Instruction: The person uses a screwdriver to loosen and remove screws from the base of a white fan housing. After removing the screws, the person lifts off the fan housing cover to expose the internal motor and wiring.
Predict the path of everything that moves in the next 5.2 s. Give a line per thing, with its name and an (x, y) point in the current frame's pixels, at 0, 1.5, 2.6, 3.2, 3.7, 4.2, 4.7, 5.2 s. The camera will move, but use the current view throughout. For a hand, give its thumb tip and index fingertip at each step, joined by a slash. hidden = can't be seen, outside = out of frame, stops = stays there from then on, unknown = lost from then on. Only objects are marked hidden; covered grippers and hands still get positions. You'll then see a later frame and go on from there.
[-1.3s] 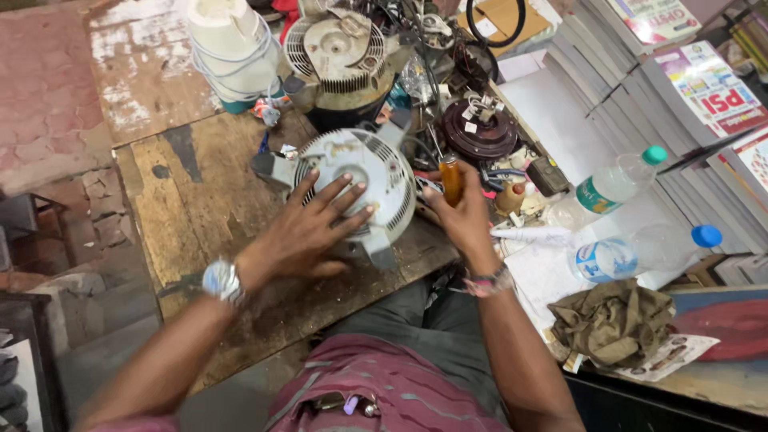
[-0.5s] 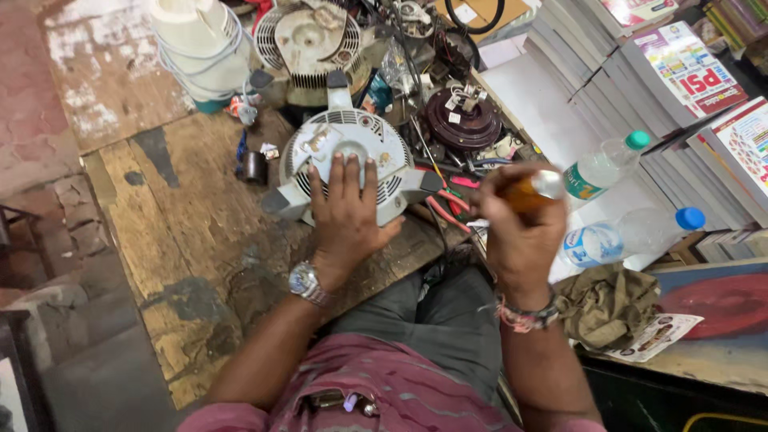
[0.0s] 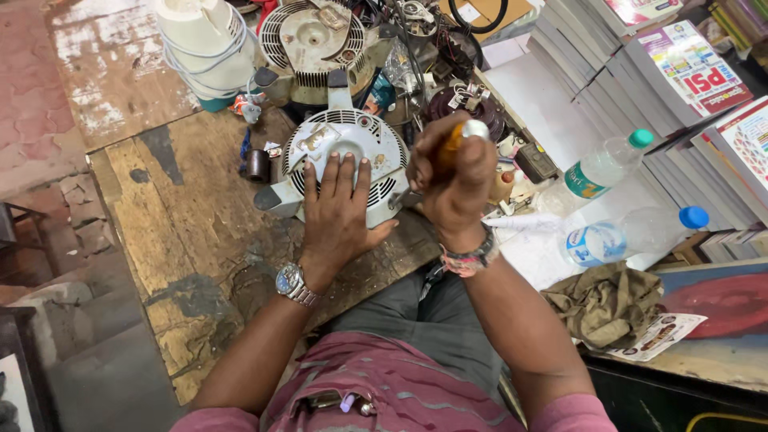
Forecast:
orange-handled screwdriver: (444, 158) (400, 152) (403, 162) (403, 157) (410, 139) (405, 163) (411, 143) (407, 165)
left hand: (392, 223)/(363, 162) (389, 217)/(376, 157) (400, 197)/(403, 188) (400, 197)/(404, 187) (401, 199)/(404, 184) (401, 203)/(402, 192) stops
right hand: (479, 145)/(427, 149) (394, 92)/(384, 103) (399, 180)/(387, 167) (398, 149)/(388, 125) (394, 152)/(377, 101) (404, 143)/(414, 121) (394, 167)/(374, 134) (404, 155)/(428, 122)

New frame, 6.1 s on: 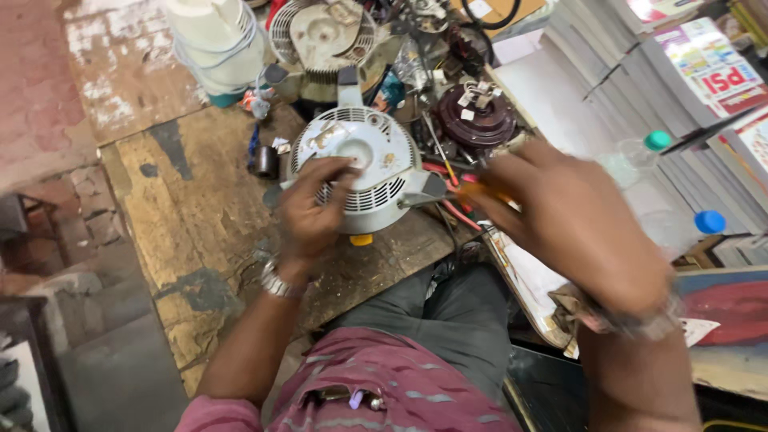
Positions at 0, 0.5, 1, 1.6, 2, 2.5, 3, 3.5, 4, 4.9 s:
white and blue vented motor housing: (354, 167) (360, 167) (368, 167) (385, 161) (385, 159) (383, 161) (381, 161) (381, 161) (381, 160) (394, 171)
orange-handled screwdriver: (466, 193) (485, 258) (485, 233) (503, 200) (450, 169) (416, 135) (390, 160) (392, 154) (402, 144) (431, 183)
left hand: (349, 179)/(348, 164) (301, 207)/(281, 183) (323, 209)/(301, 188) (366, 209)/(342, 183) (361, 209)/(340, 182) (357, 210)/(338, 182) (353, 212)/(334, 181) (355, 211)/(335, 181) (356, 210)/(338, 181) (365, 230)/(355, 200)
right hand: (474, 205)/(490, 186) (498, 279)/(502, 260) (494, 265)/(506, 239) (533, 203)/(600, 175) (466, 163)/(506, 103) (420, 120)/(428, 43) (390, 159)/(389, 96) (393, 152)/(380, 93) (392, 145)/(398, 70) (437, 187)/(446, 127)

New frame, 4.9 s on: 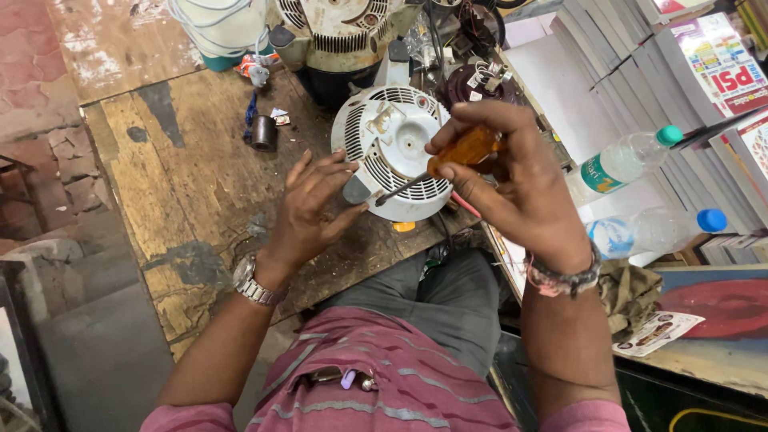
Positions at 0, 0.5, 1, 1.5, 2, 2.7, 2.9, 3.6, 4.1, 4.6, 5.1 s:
white and blue vented motor housing: (397, 151) (396, 152) (394, 150) (391, 148) (352, 148) (377, 143) (381, 140) (378, 139) (374, 139) stops
orange-handled screwdriver: (442, 164) (437, 147) (431, 174) (424, 177) (343, 143) (437, 153) (460, 164) (441, 147) (398, 164) (394, 155) (397, 155)
left hand: (365, 210)/(356, 178) (363, 213)/(354, 179) (359, 208)/(349, 172) (356, 203)/(343, 168) (320, 193)/(299, 144) (367, 214)/(351, 185) (386, 209)/(376, 187) (381, 213)/(371, 189) (378, 212)/(367, 187) (376, 207)/(365, 183) (387, 205)/(373, 165)
right hand: (447, 170)/(464, 107) (437, 141)/(459, 71) (427, 178)/(457, 121) (418, 181)/(442, 125) (336, 146)/(326, 93) (443, 156)/(506, 85) (461, 171)/(534, 102) (419, 148)/(474, 84) (398, 153)/(402, 117) (377, 111)/(372, 124) (371, 123)/(373, 112)

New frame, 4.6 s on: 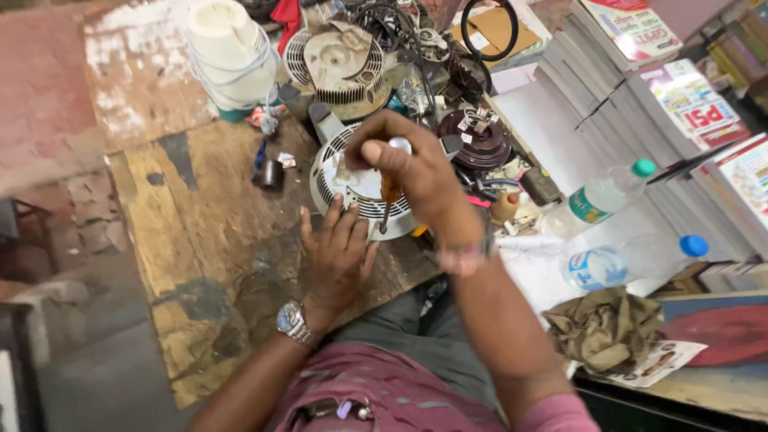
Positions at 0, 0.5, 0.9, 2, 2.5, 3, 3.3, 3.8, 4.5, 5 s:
orange-handled screwdriver: (390, 192) (392, 192) (378, 173) (372, 177) (376, 185) (382, 180) (386, 181) (386, 178) (390, 174) (391, 173)
left hand: (376, 243)/(365, 220) (386, 240)/(372, 203) (382, 209)/(391, 193) (378, 219)/(384, 208) (379, 224)/(385, 212) (380, 226)/(385, 213) (382, 224)/(385, 216) (382, 223)/(385, 214) (386, 223)/(390, 214) (386, 222)/(392, 210)
right hand: (373, 153)/(369, 165) (368, 164)/(369, 155) (373, 191)/(396, 130) (375, 205)/(372, 190) (371, 219)/(381, 192) (378, 207)/(379, 193) (379, 206)/(387, 191) (382, 205)/(380, 190) (385, 203)/(381, 187) (381, 206)/(387, 182)

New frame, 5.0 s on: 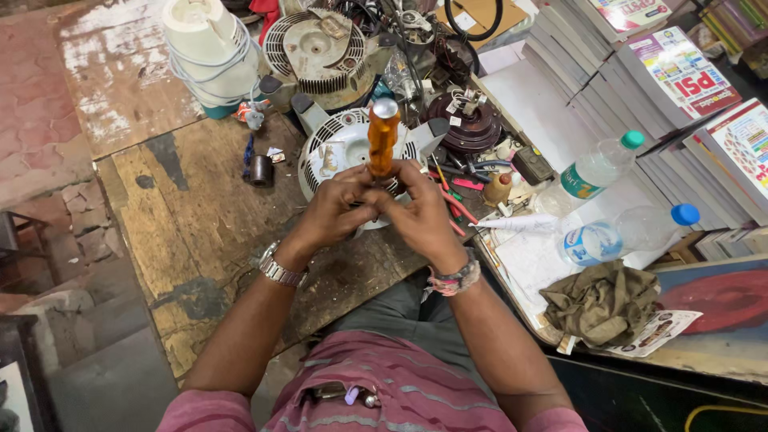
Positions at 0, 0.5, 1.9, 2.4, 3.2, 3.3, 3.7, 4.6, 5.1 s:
orange-handled screwdriver: (380, 160) (380, 156) (380, 176) (381, 180) (382, 182) (381, 182) (380, 167) (378, 173) (372, 177)
left hand: (379, 210)/(385, 197) (380, 210)/(386, 196) (365, 235)/(346, 206) stops
right hand: (372, 194)/(377, 170) (372, 185)/(375, 161) (354, 115)/(356, 107) (363, 103)/(354, 100) (367, 207)/(373, 191) (372, 205)/(374, 188) (368, 194)/(370, 178) (365, 202)/(362, 179) (373, 196)/(370, 182)

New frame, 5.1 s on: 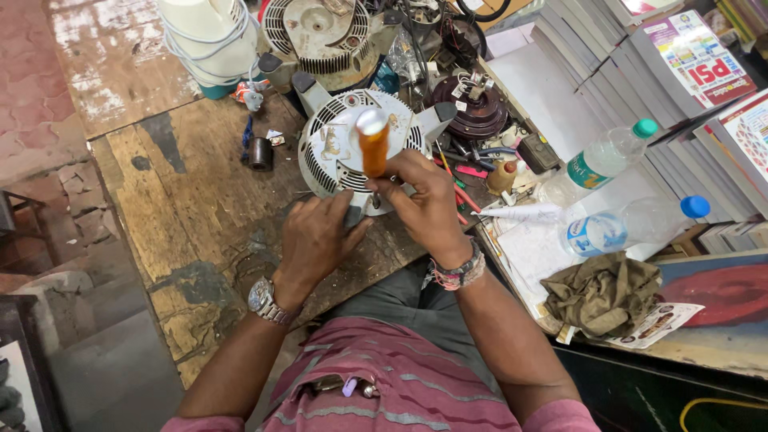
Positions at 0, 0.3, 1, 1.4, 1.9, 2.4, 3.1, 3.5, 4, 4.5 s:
white and blue vented motor housing: (361, 151) (361, 150) (362, 148) (361, 146) (362, 151) (363, 152) (362, 161) (353, 155) (357, 178) (364, 194)
orange-handled screwdriver: (374, 162) (382, 148) (389, 151) (382, 133) (508, 85) (465, 113) (459, 207) (465, 167) (425, 240) (429, 236)
left hand: (369, 222)/(350, 193) (368, 223)/(349, 194) (368, 217)/(349, 192) (364, 212)/(344, 188) (365, 221)/(341, 193) (360, 219)/(311, 183) (298, 122)/(290, 110) (367, 196)/(344, 144) (373, 251)/(355, 219) (385, 276)/(373, 252)
right hand: (375, 182)/(372, 168) (366, 185)/(374, 163) (374, 179)/(368, 153) (365, 166)/(367, 140) (483, 105)/(472, 95) (457, 120)/(444, 131) (447, 220)/(427, 223) (452, 174)/(437, 177) (418, 242)/(403, 248) (418, 233)/(407, 233)

